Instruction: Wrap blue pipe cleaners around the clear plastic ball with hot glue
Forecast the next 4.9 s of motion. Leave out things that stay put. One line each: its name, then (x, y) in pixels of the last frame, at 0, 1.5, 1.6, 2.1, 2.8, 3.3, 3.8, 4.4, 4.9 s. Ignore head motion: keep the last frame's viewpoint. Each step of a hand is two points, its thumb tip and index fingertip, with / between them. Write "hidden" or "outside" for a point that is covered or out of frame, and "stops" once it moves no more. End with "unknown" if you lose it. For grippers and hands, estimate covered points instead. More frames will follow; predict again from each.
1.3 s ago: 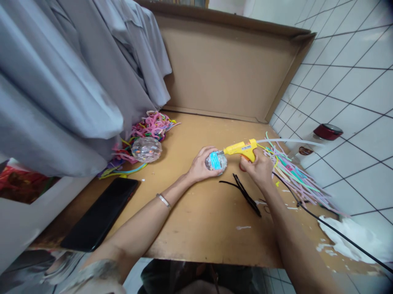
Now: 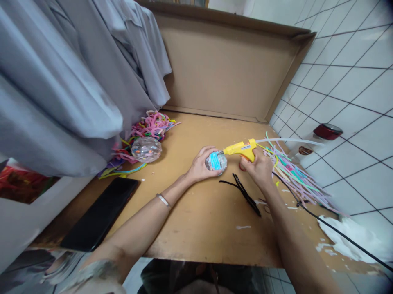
yellow hot glue gun: (242, 149) (248, 157) (248, 156) (247, 157) (248, 158) stops
right hand: (243, 157)/(247, 158) (246, 161)/(250, 163) (246, 161)/(250, 163) (247, 162)/(251, 164) (247, 163)/(251, 164) (249, 163)/(252, 164) (249, 164)/(252, 164) (252, 163)/(255, 166) (254, 163)/(257, 165)

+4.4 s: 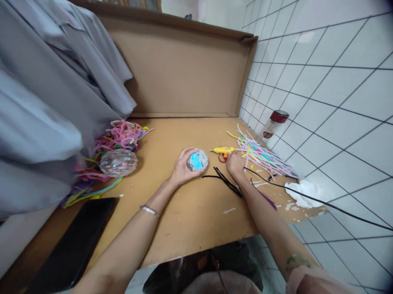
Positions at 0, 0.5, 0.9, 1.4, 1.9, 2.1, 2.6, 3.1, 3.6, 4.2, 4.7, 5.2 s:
right hand: (229, 153)/(232, 155) (231, 153)/(233, 155) (231, 153)/(234, 153) (216, 154)/(211, 151) (206, 157)/(198, 153) stops

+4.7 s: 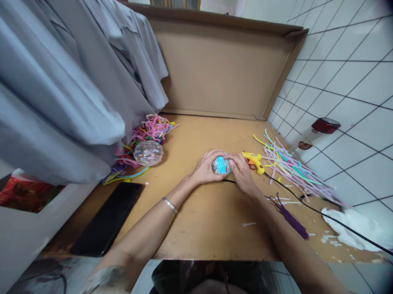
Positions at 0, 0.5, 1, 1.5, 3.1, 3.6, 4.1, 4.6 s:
left hand: (225, 175)/(225, 157) (225, 175)/(226, 157) (226, 176)/(227, 156) (201, 139)/(203, 128) (136, 76)/(143, 82) unknown
right hand: (230, 161)/(222, 159) (231, 161)/(223, 159) (223, 165)/(224, 160) (220, 166)/(225, 159) stops

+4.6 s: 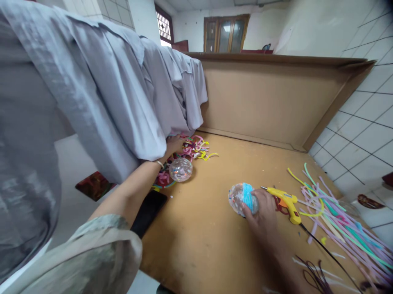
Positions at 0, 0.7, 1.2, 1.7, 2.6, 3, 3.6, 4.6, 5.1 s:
tangled pile of colorful pipe cleaners: (190, 150) (181, 151) (185, 152) (182, 154) (182, 154) (180, 152) (187, 159) (181, 153) (175, 156)
short teal pipe cleaner: hidden hidden hidden hidden hidden hidden (163, 170) (224, 208) (224, 208)
left hand: (184, 150)/(188, 141) (204, 160)/(211, 158) (173, 145)/(178, 139) unknown

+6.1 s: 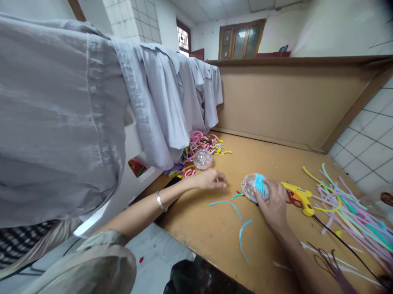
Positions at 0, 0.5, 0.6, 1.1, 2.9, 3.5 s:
short blue pipe cleaner: hidden hidden hidden (222, 129) (227, 203) (227, 203)
left hand: (225, 186)/(226, 186) (226, 143)/(224, 140) (224, 145)/(223, 143) (224, 126)/(224, 129) (202, 149)/(205, 147) (200, 144)/(202, 145)

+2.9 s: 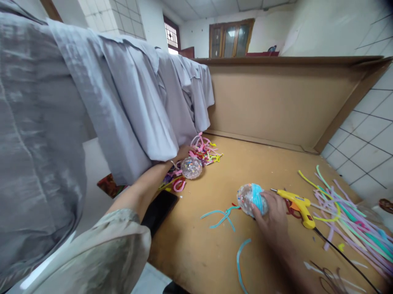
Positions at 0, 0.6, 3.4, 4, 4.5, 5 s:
small hooked blue pipe cleaner: hidden hidden (181, 120) (215, 223) (212, 222) (212, 222)
left hand: (193, 156)/(196, 153) (190, 152)/(192, 152) (178, 115)/(182, 117) (213, 216)/(227, 216) unknown

